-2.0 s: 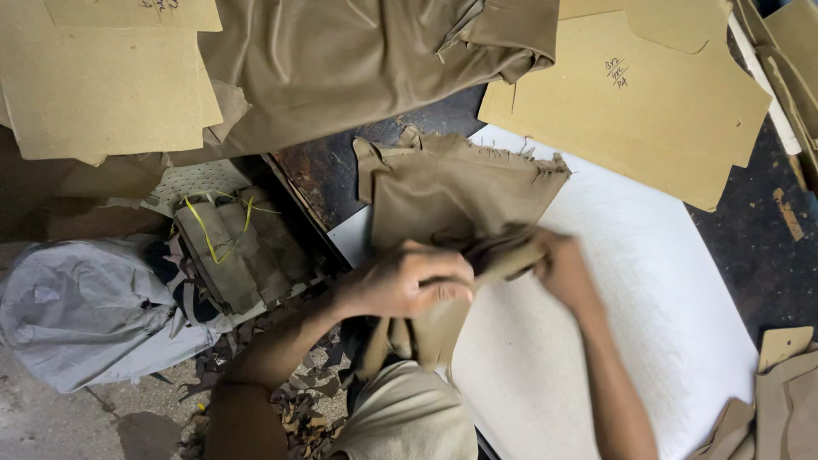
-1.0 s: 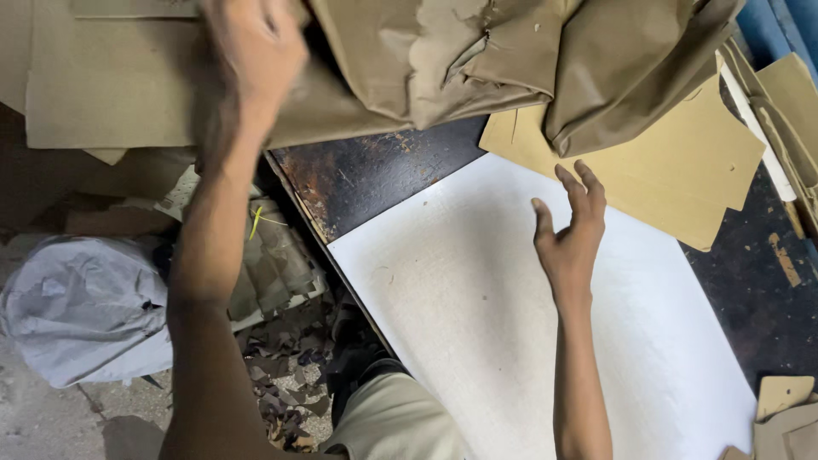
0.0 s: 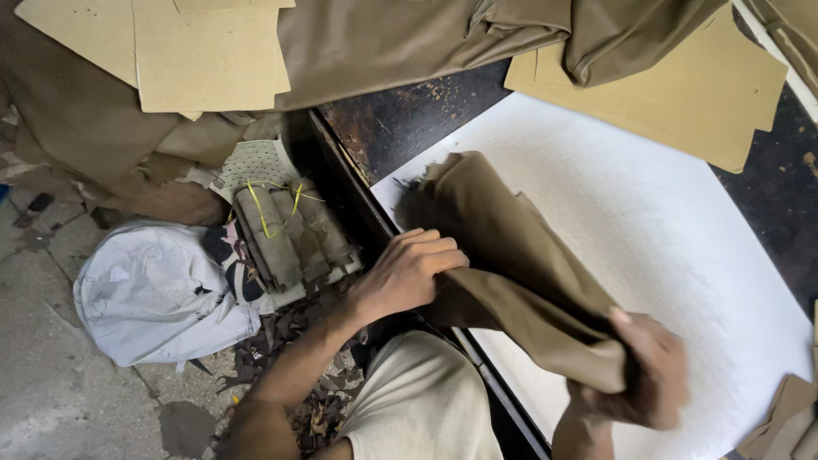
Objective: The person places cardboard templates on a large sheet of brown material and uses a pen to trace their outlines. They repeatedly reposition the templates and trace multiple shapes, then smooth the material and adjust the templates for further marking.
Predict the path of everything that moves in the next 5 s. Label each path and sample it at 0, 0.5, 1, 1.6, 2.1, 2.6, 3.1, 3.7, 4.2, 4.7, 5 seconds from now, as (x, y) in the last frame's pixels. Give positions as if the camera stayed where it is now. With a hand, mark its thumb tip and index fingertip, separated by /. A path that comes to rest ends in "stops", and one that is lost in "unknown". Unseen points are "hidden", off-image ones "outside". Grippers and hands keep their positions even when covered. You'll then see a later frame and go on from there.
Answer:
large brown leather hide: (524, 275) (371, 329) (578, 294) (510, 312) (514, 328) (510, 338) (508, 344) (569, 343) (614, 300) (612, 252) (555, 289)
left hand: (449, 263)/(460, 265) (227, 343)/(198, 302) (504, 124)/(511, 125) (418, 272)/(412, 261) (422, 280)/(411, 273) (409, 287)/(387, 291) (400, 280)/(401, 291) (479, 422)/(495, 419) (611, 209)/(621, 198) (498, 102)/(501, 89) (424, 163)/(425, 153)
right hand: (578, 352)/(623, 317) (564, 359)/(563, 332) (807, 418)/outside outside outside outside outside (623, 455)/(605, 405) unknown

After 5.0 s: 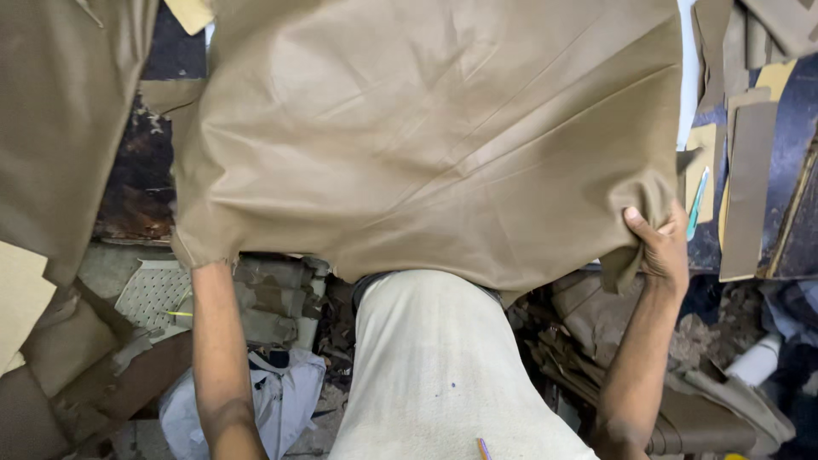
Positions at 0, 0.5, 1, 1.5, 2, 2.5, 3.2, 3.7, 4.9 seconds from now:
large brown leather hide: (441, 141) (432, 169) (404, 180) (386, 206) (432, 288) (446, 295) (447, 257) (425, 202) (448, 150)
left hand: (217, 168)/(212, 154) (233, 216)/(217, 205) (200, 235)/(180, 238) (317, 258)/(343, 239) (307, 315)/(314, 301) (299, 319)/(310, 307) (310, 316)/(319, 306) (245, 284)/(247, 279) (169, 177)/(165, 187)
right hand: (626, 211)/(645, 177) (632, 252)/(632, 240) (593, 288)/(589, 285) (583, 308)/(570, 307) (603, 326)/(588, 334) (601, 324)/(587, 325) (586, 315)/(582, 328) (612, 273)/(611, 267) (656, 185)/(661, 197)

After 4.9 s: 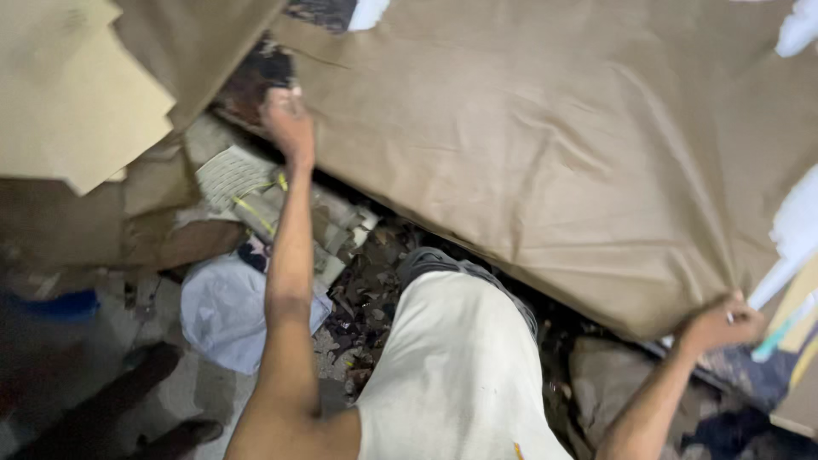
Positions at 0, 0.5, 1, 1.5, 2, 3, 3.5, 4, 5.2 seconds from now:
large brown leather hide: (562, 147) (470, 119) (470, 119) (470, 119) (470, 119) (470, 119) (470, 119) (470, 119) (502, 158)
ragged brown leather piece: (204, 45) outside (209, 33) (294, 268) (572, 154) (585, 179) outside (229, 28) (229, 28)
left hand: (295, 79)/(288, 87) (185, 34)/(177, 19) (337, 132)/(345, 133) (152, 276)/(159, 271) (434, 116)/(455, 91) (461, 146)/(495, 139) unknown
right hand: (748, 281)/(747, 296) (704, 276)/(722, 271) (541, 160)/(612, 113) (523, 207)/(512, 206) (756, 152)/(780, 131) (675, 222)/(691, 212) outside (335, 291)/(324, 282) (700, 265)/(712, 262)

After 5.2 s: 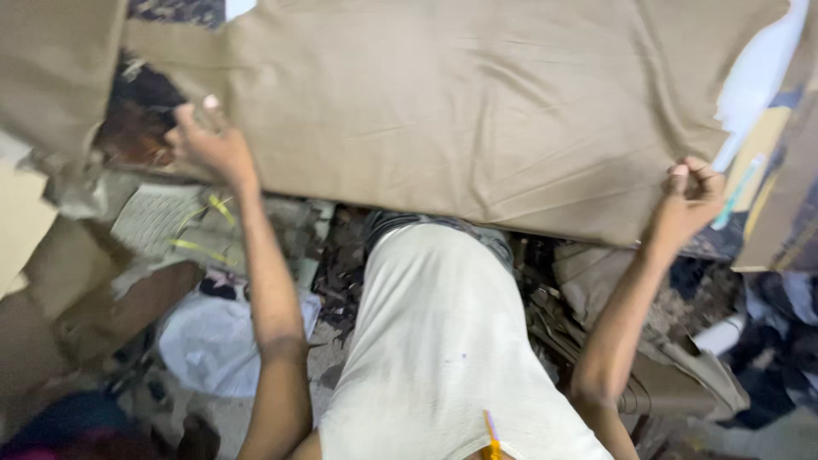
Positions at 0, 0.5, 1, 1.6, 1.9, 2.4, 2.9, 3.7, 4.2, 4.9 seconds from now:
large brown leather hide: (447, 109) (420, 104) (428, 113) (438, 119) (438, 125) (441, 133) (441, 145) (436, 140) (449, 154) (438, 269)
left hand: (207, 90)/(193, 102) (161, 80)/(166, 107) unknown
right hand: (676, 166)/(688, 160) (644, 203)/(649, 222) (618, 216)/(631, 209) (603, 205)/(618, 187) (592, 232)/(597, 217) (599, 237)/(610, 223) (609, 244)/(653, 237) (604, 225)/(576, 212) (498, 246)/(501, 246) (563, 323)/(546, 320)

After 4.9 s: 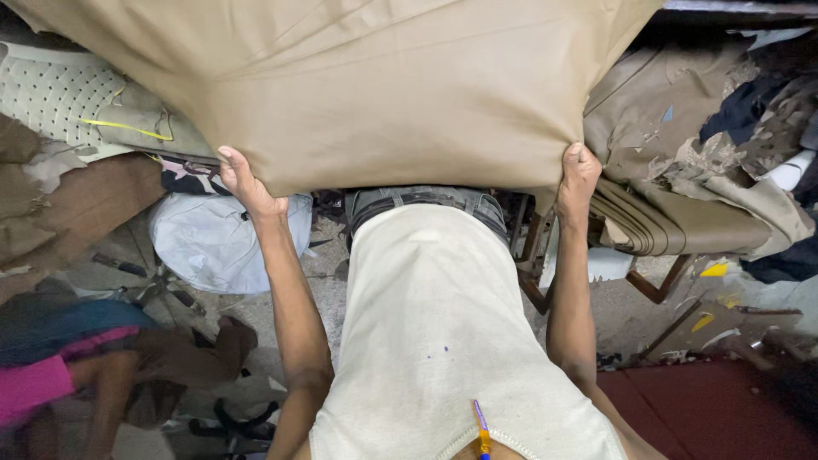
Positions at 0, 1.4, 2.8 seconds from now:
large brown leather hide: (396, 89) outside outside
left hand: (219, 143)/(230, 116) outside outside
right hand: (576, 140)/(553, 146) outside outside

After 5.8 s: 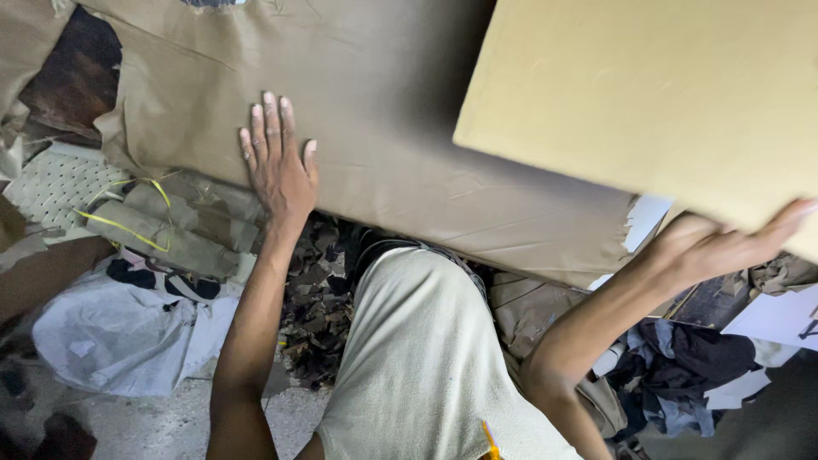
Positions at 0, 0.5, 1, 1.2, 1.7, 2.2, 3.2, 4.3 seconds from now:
cardboard template with a hole: (658, 96) (461, 151) (460, 142) (446, 137) (437, 128) (448, 122) (452, 133) (418, 110)
left hand: (316, 140)/(280, 97) (310, 158)/(311, 124) (327, 207)/(312, 157) (310, 206)/(300, 160) (301, 196)/(293, 153) (294, 185)/(291, 146) (294, 188)/(293, 152) (267, 177)/(257, 151)
right hand: (807, 208)/outside (551, 260)/(547, 242) (541, 259)/(545, 251) (528, 268)/(535, 261) (523, 257)/(531, 250) (519, 253)/(526, 244) (523, 250)/(532, 241) (505, 248)/(511, 241)

